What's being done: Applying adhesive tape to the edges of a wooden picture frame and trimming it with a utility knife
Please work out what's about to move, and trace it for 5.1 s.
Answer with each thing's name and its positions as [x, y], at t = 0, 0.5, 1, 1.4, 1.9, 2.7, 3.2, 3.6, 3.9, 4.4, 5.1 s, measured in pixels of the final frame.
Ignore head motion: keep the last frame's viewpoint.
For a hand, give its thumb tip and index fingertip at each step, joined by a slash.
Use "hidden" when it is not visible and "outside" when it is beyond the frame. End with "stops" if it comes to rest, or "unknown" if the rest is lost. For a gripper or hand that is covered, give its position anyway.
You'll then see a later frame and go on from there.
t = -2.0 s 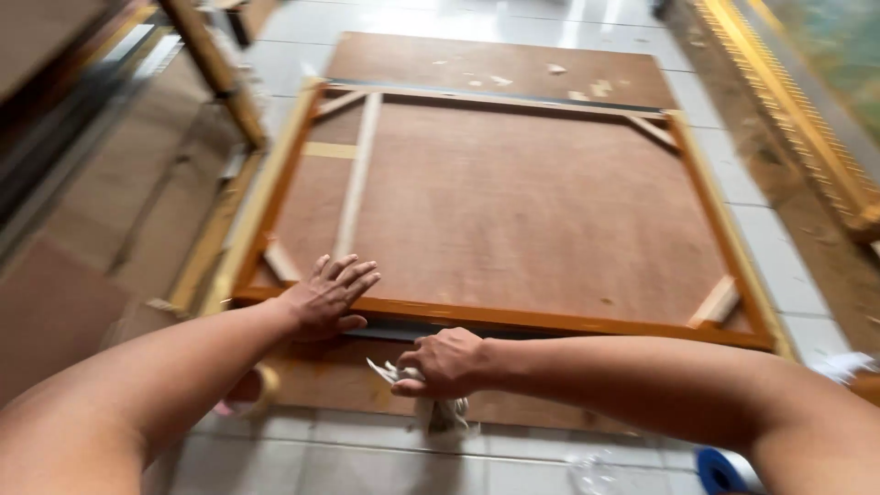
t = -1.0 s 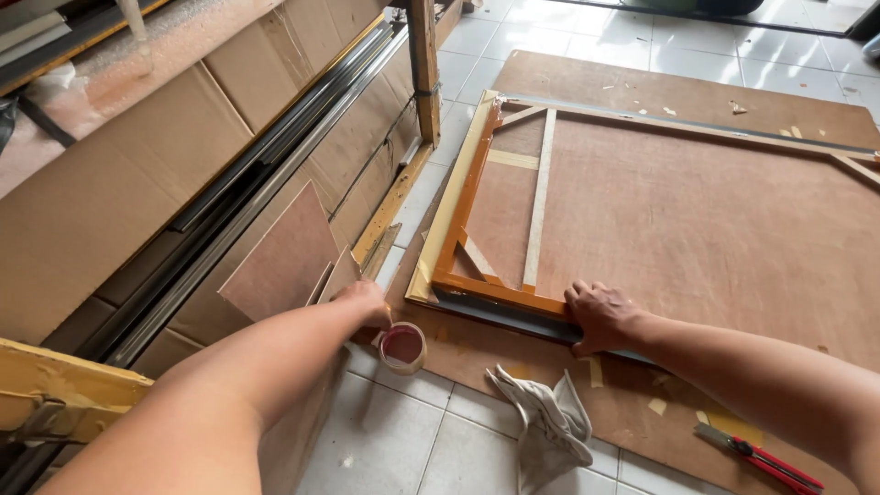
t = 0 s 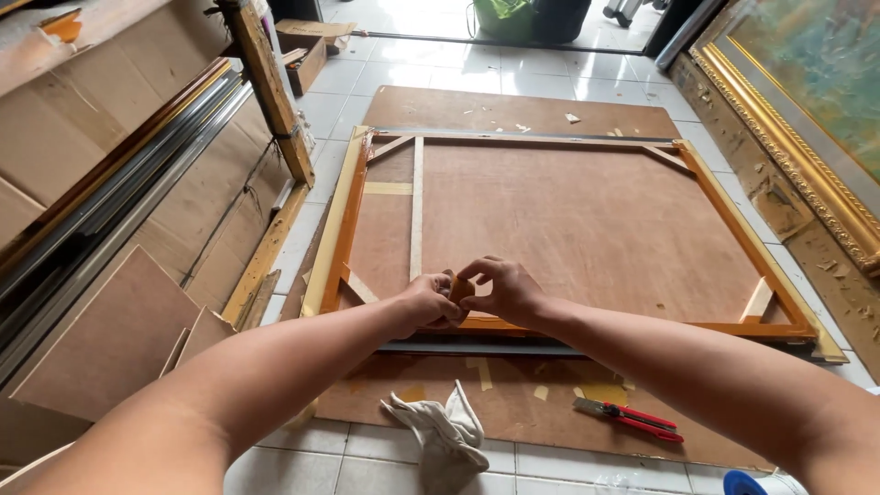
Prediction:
brown packing tape roll: [458, 290] [480, 289] [515, 333] [577, 343] [562, 335] [555, 342] [538, 343] [532, 344] stops
left hand: [459, 319]/[460, 294] [494, 315]/[478, 300] [513, 355]/[523, 317] [586, 362]/[585, 338] [568, 352]/[570, 337] [568, 360]/[558, 344] [552, 361]/[547, 346] [548, 358]/[541, 344] stops
right hand: [462, 304]/[460, 276] [488, 283]/[486, 281] [855, 324]/[854, 331] outside [856, 347]/[855, 353] [854, 348]/[867, 331] [860, 347]/[877, 339] [856, 346]/[874, 339] [853, 343]/[873, 337] [852, 341]/[872, 339] [857, 347]/[877, 344]

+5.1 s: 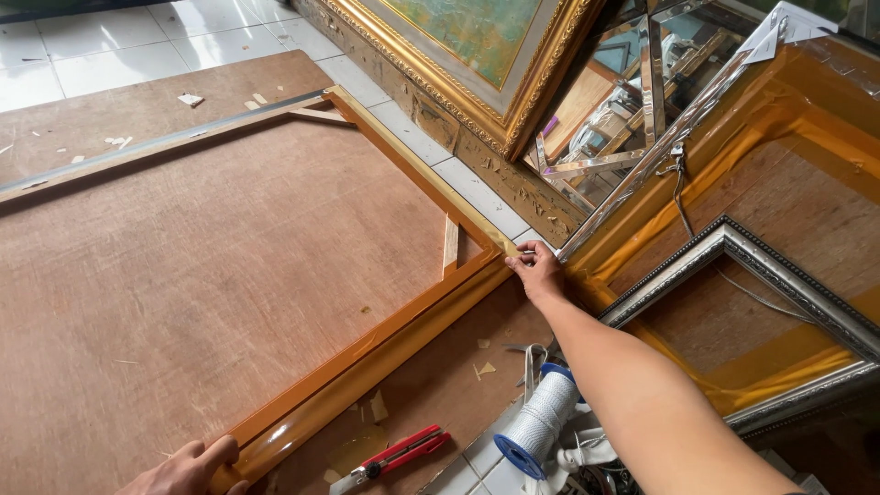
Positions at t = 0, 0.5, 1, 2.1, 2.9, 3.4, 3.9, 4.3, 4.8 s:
white cloth rag: hidden hidden hidden outside [360, 486] [360, 446] [486, 349] [384, 361] [496, 331]
brown packing tape roll: [223, 476] [218, 474] [216, 475] [216, 486] outside [220, 488] [227, 472] [247, 460] [239, 472]
left hand: [250, 478]/[237, 461] [246, 478]/[231, 462] [240, 477]/[232, 462] [248, 456]/[245, 449] [257, 481]/[250, 459] [254, 468]/[244, 447] [259, 462]/[247, 450] [266, 457]/[246, 447] [247, 462]/[241, 453]
right hand: [508, 260]/[518, 250] [505, 262]/[515, 250] [517, 263]/[524, 255] outside [331, 391]/[326, 411] [307, 476]/[279, 446] [478, 308]/[480, 303] [399, 379]/[399, 365] [476, 302]/[497, 266]

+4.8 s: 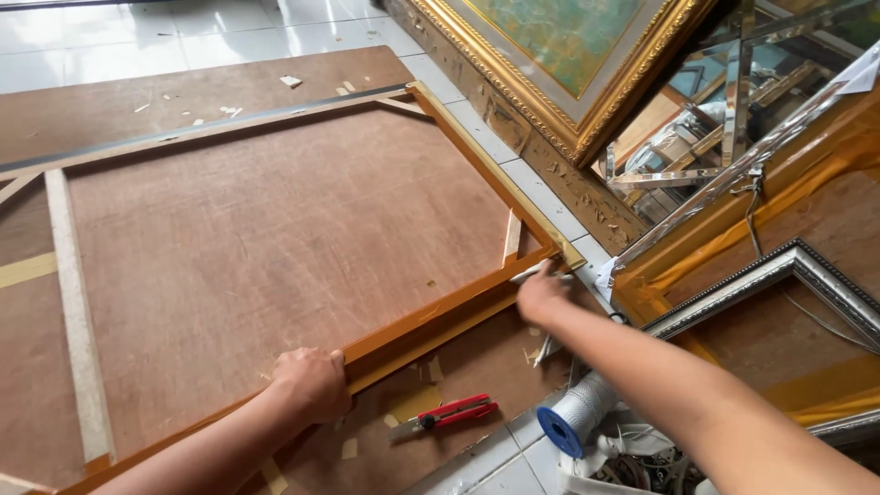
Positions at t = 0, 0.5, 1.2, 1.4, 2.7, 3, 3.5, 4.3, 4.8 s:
white cloth rag: [547, 316] [458, 342] [357, 423] outside outside outside [273, 459] [261, 484] [373, 410]
brown packing tape roll: [340, 385] [305, 399] outside outside outside outside outside stops
left hand: [332, 387]/[325, 381] [288, 418]/[297, 370] outside outside outside outside outside outside/[109, 468] outside/[100, 474]
right hand: [530, 288]/[552, 258] [442, 361]/[447, 341] [331, 435]/[317, 399] outside/[190, 482] outside outside [271, 485]/[218, 450] outside/[197, 477] [347, 434]/[327, 421]

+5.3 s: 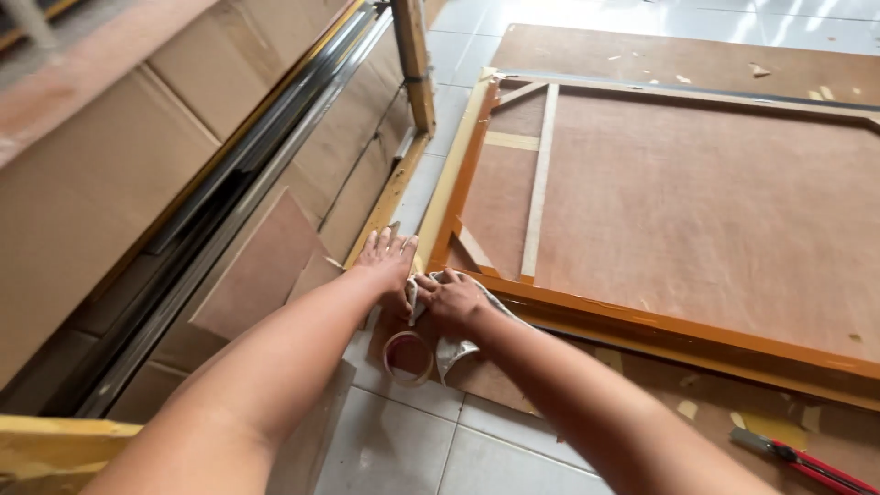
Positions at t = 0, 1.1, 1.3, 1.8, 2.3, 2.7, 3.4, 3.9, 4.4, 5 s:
white cloth rag: [461, 334] hidden hidden [469, 383] stops
brown packing tape roll: [369, 276] [369, 276] [369, 276] [369, 276] [369, 276] [369, 276] [401, 270] [400, 265] [387, 266] [364, 299]
red utility knife: [806, 463] [806, 463] [806, 463] [784, 458] [678, 333] [522, 266] [440, 304] [434, 307] [426, 328] [448, 372]
left hand: [410, 317]/[412, 238] [763, 233]/[785, 177] [770, 360]/[790, 324] [748, 423]/[792, 405] [590, 348]/[630, 286] [414, 292]/[441, 237] [384, 285]/[397, 260] [384, 279]/[397, 255] [369, 281]/[384, 259] [352, 310]/[359, 303]
right hand: [428, 317]/[413, 292] [810, 243]/[807, 249] [831, 384]/[830, 383] outside/[845, 482] [704, 378]/[702, 358] [520, 304]/[523, 284] [431, 318]/[435, 332] [429, 321]/[427, 334] [421, 337]/[422, 348] [425, 312]/[424, 282]

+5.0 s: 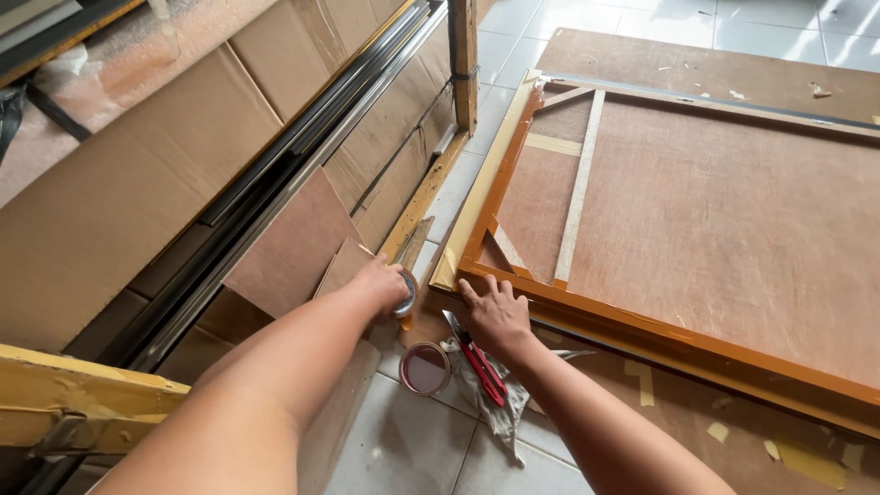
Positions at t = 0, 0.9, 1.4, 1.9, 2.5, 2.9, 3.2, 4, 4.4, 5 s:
brown packing tape roll: [403, 293] [420, 294] [579, 284] [688, 320] [690, 322] [663, 346] [674, 327] [709, 329] [672, 345] [639, 458]
left hand: [391, 303]/[398, 296] [463, 279]/[435, 290] [585, 284]/[583, 282] [681, 346]/[680, 328] [693, 357]/[684, 337] [673, 380]/[663, 363] [683, 362]/[681, 348] [731, 346]/[718, 338] [682, 377]/[670, 353] [424, 383]/[411, 322]
right hand: [463, 312]/[465, 282] [479, 309]/[465, 309] [622, 263]/[625, 260] [736, 330]/[726, 320] [740, 342]/[746, 325] [792, 295]/[784, 289] [717, 336]/[717, 336] [745, 305]/[750, 301] [691, 310]/[672, 298] [482, 393]/[461, 351]

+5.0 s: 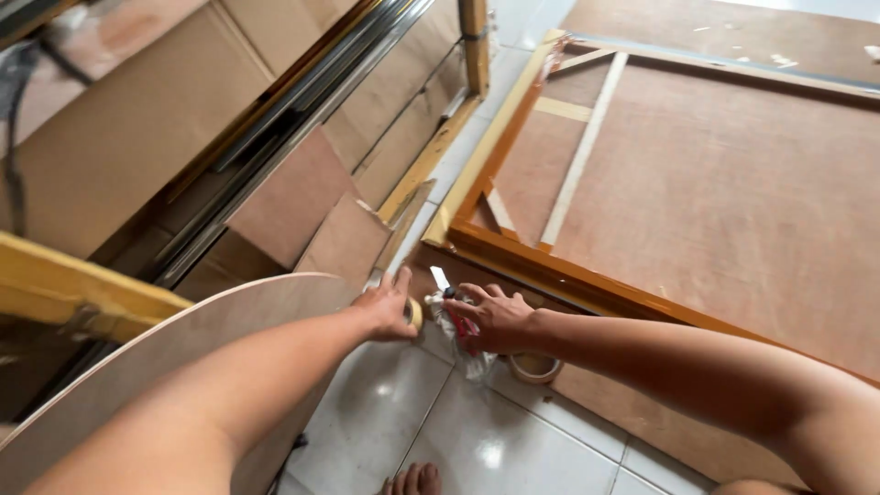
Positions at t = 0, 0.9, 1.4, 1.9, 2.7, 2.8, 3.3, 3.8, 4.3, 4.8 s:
white cloth rag: [470, 346] [571, 426] stops
cream masking tape roll: [411, 315] [488, 281] [589, 275] [633, 273] [763, 328] [772, 329] outside outside outside [783, 321]
red utility knife: [457, 311] [516, 430] stops
left hand: [413, 332]/[406, 276] [497, 255]/[475, 262] [598, 241]/[569, 256] [645, 242]/[612, 265] [784, 368]/[768, 343] [802, 371]/[780, 347] outside outside outside [799, 361]/[796, 328]
right hand: [463, 344]/[448, 305] [616, 330]/[612, 270] [631, 336]/[631, 290] [629, 282]/[647, 239] [797, 324]/[779, 315] [805, 325]/[783, 317] outside outside outside outside

